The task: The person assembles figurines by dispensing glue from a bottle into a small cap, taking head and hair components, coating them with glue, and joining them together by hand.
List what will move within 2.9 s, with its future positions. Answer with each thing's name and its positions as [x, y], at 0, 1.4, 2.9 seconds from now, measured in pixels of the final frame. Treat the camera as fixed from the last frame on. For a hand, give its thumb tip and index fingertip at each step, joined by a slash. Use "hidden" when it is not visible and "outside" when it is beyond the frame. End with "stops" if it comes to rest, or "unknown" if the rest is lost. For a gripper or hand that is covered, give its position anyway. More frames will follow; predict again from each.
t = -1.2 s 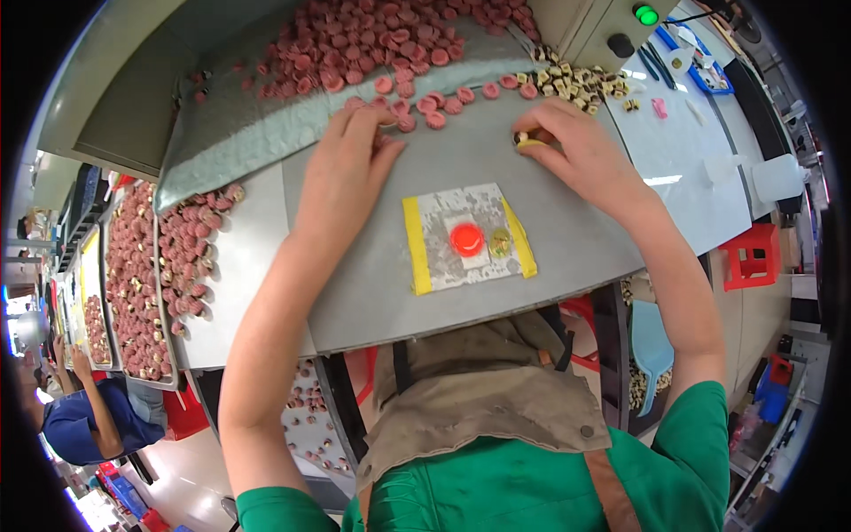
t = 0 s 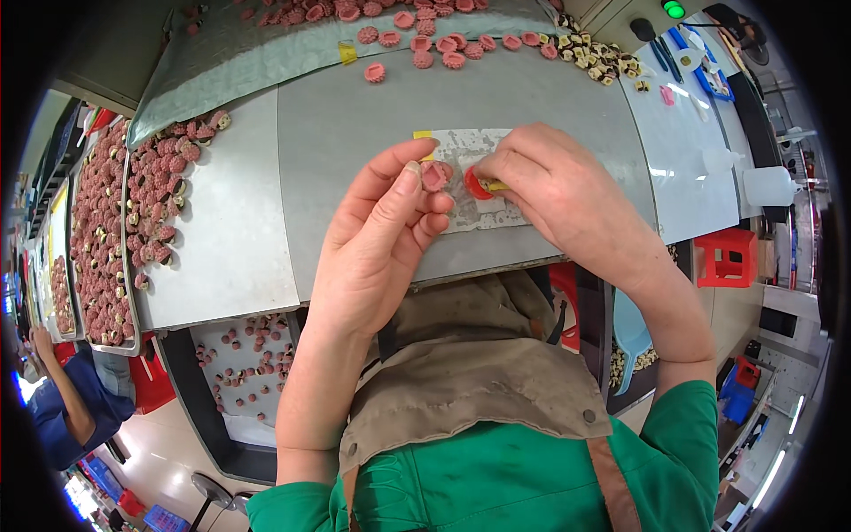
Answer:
pink figurine hair piece: [435, 176] [490, 205] [509, 215]
cream and black figurine head: [480, 178] [499, 212] [509, 226]
small yellow applicator tool: [496, 186] [514, 232] [486, 232]
left hand: [401, 177]/[428, 143] [496, 215]/[450, 143] [512, 237]/[476, 147]
right hand: [512, 192]/[495, 172] [482, 230]/[499, 184] [493, 224]/[509, 200]

